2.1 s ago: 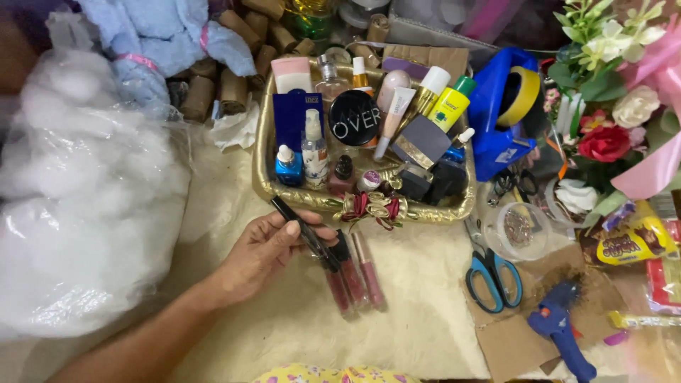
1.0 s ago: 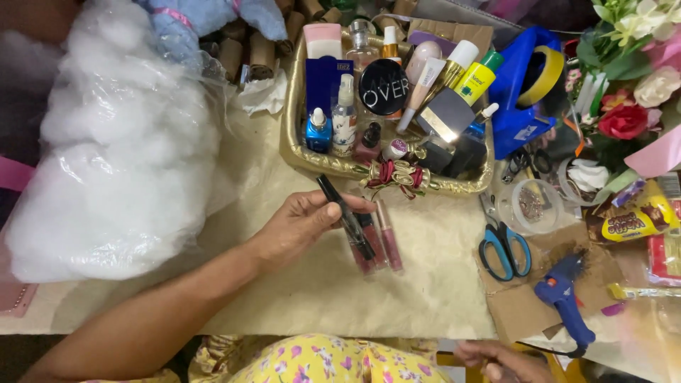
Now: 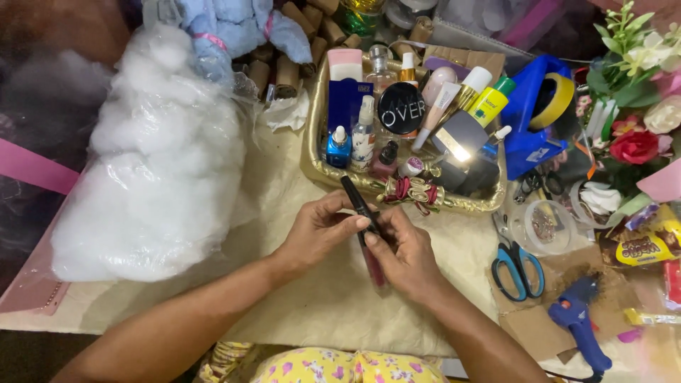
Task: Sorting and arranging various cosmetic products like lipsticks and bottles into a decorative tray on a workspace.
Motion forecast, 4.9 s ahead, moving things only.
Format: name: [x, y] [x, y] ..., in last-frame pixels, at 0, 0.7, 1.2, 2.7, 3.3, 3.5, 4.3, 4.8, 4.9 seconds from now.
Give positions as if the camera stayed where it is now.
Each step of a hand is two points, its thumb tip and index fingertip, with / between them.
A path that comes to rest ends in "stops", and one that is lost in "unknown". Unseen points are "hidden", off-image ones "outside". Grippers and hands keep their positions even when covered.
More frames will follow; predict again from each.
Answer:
black eyeliner pen: [361, 209] [401, 210] [458, 209] [468, 232] [466, 233] [466, 237] [447, 114] [451, 108] [451, 111]
blue hot glue gun: [575, 316] [575, 316] [576, 301] [530, 299] [540, 298] [541, 300] [583, 318] [585, 311] [585, 311]
left hand: [370, 220]/[374, 208] [406, 207]/[410, 200] [452, 193]/[454, 189] [452, 223]/[457, 217] [452, 225]/[457, 220] [453, 226]/[457, 221] [450, 99]/[450, 88] [450, 120]/[454, 95] [453, 124]/[455, 98]
right hand: [367, 235]/[371, 230] [402, 236]/[413, 229] [569, 309]/[584, 302] [531, 319]/[537, 308] [534, 320]/[543, 309] [536, 322]/[544, 317] [598, 351]/[629, 332] [585, 335]/[602, 317] [584, 331]/[599, 316]

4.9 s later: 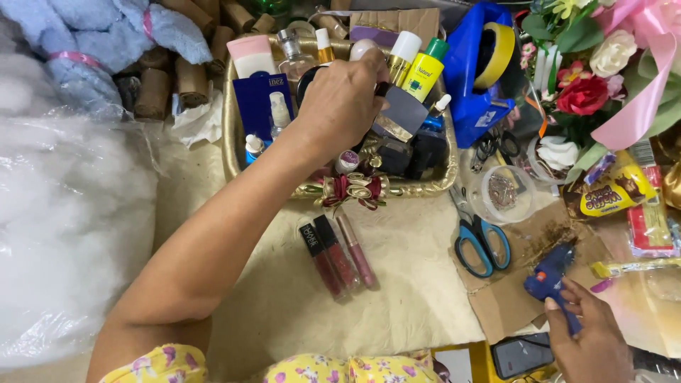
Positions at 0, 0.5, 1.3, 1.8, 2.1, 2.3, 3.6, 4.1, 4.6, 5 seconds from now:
black eyeliner pen: [379, 91] [383, 91] hidden hidden [362, 118] [362, 118] [362, 113] [359, 112] stops
left hand: [384, 105]/[379, 77] [387, 107]/[379, 78] [370, 88]/[371, 65] [367, 85]/[365, 65] [370, 88]/[352, 57] [371, 90]/[351, 61] [375, 109]/[348, 69] [386, 90]/[353, 45] [374, 194]/[361, 169] [354, 217]/[346, 204]
right hand: [551, 300]/[565, 279] [546, 299]/[558, 280] [543, 300]/[553, 278] [543, 301]/[552, 278] [543, 302]/[548, 276] [542, 303]/[548, 276] [543, 304]/[548, 272] [537, 303]/[547, 268] [365, 273]/[363, 241] [380, 268]/[375, 236]

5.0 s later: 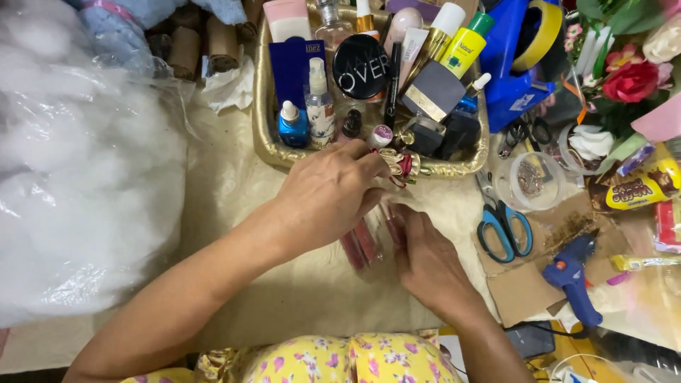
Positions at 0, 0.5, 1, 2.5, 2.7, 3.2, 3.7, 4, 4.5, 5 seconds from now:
slim pink lip gloss with rose-gold cap: [393, 226] [412, 233] [424, 224] [407, 192] [407, 195] [405, 194] [404, 185] [402, 178] stops
left hand: [385, 192]/[378, 178] [411, 228]/[414, 206] [422, 220]/[435, 200] [413, 198]/[421, 178] [414, 199]/[423, 182] [414, 204]/[421, 176] [411, 188]/[416, 158] [405, 170]/[412, 151] [400, 155]/[416, 141] [423, 170]/[421, 143]
right hand: [402, 246]/[397, 214] [434, 248]/[414, 220] [448, 243]/[434, 222] [555, 74]/[547, 95] [545, 88]/[536, 103] [529, 95]/[521, 114] [525, 109]/[520, 128] [521, 128]/[514, 132] [423, 188]/[431, 136] [414, 188]/[418, 134]

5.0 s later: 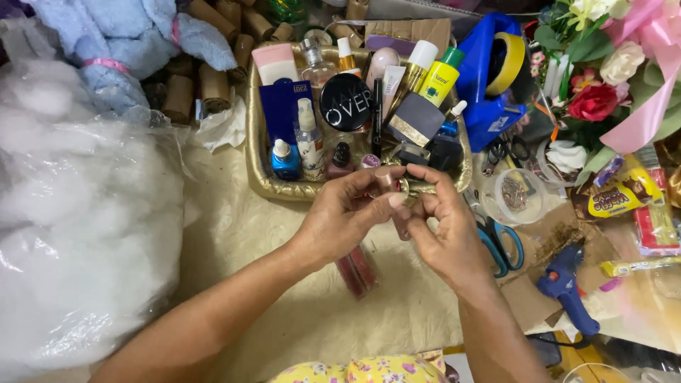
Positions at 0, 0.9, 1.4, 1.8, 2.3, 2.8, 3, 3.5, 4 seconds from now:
blue hot glue gun: [562, 283] [562, 283] [562, 283] [565, 275] [561, 276] [515, 294] [480, 283] [480, 277] [498, 294]
slim pink lip gloss with rose-gold cap: [396, 207] [400, 218] [410, 231] [406, 229] [407, 233] [400, 234] [401, 234] stops
left hand: [412, 199]/[408, 173] [405, 213]/[403, 196] [414, 231]/[417, 207] [411, 230]/[406, 213] [401, 206]/[408, 214] [401, 210]/[408, 198] [403, 214]/[408, 202] [404, 213]/[408, 204] [400, 207]/[405, 198]
right hand: [405, 214]/[405, 164] [409, 252]/[415, 207] [417, 272]/[420, 232] [561, 299]/[588, 274] [570, 311]/[585, 285] [515, 320]/[515, 303] [484, 305]/[491, 296] [484, 298]/[493, 296] [497, 318]/[502, 317]

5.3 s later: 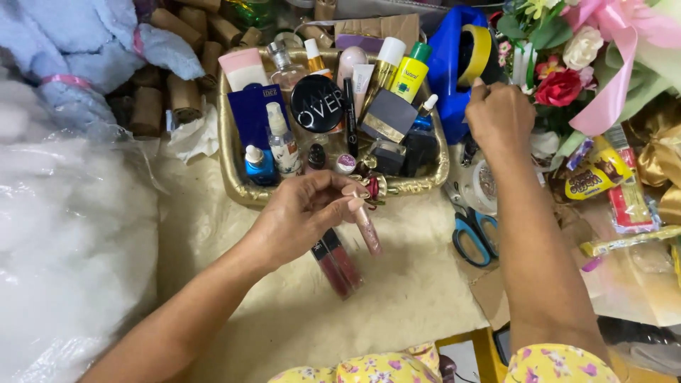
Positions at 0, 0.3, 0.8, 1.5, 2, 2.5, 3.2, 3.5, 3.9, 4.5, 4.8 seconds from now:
slim pink lip gloss with rose-gold cap: [364, 221] [362, 219] [362, 217] [362, 218] [357, 217] [336, 231] [314, 222] [300, 221] [284, 211] [278, 207] [277, 206]
left hand: [360, 204]/[365, 189] [359, 200]/[363, 188] [368, 202]/[372, 189] [363, 200]/[367, 188] [354, 199]/[359, 188] [335, 216]/[336, 204] [313, 211]/[313, 197] [301, 208]/[307, 190] [285, 195]/[293, 182] [280, 191]/[286, 178] [282, 193]/[285, 175]
right hand: [477, 82]/[484, 98] [485, 83]/[483, 91] [494, 100]/[484, 109] [482, 108]/[480, 120] [479, 108]/[477, 125] [475, 117]/[481, 134] outside [420, 194]/[404, 198] [360, 135]/[342, 104] [329, 131]/[322, 127] [328, 128]/[315, 128]

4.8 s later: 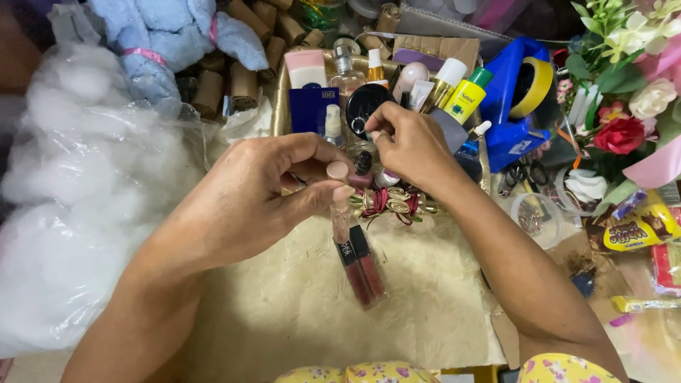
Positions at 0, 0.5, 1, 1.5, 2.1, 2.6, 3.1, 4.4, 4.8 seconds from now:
slim pink lip gloss with rose-gold cap: [339, 203] [340, 203] [341, 202] [341, 202] [340, 200] [349, 196] [394, 149] [386, 139] [384, 144]
left hand: [350, 191]/[350, 174] [353, 189]/[348, 181] [353, 188]/[348, 180] [353, 186]/[349, 179] [354, 185]/[350, 181] [353, 173]/[353, 169] [405, 127]/[392, 129] [405, 117]/[373, 113] [400, 125]/[371, 118]
right hand: [381, 136]/[368, 133] [380, 142]/[368, 132] [383, 149]/[363, 128] [388, 153]/[364, 128] [401, 148]/[375, 151] [389, 136]/[371, 129] [440, 129]/[418, 115] [477, 153]/[459, 140] [475, 159]/[458, 145]

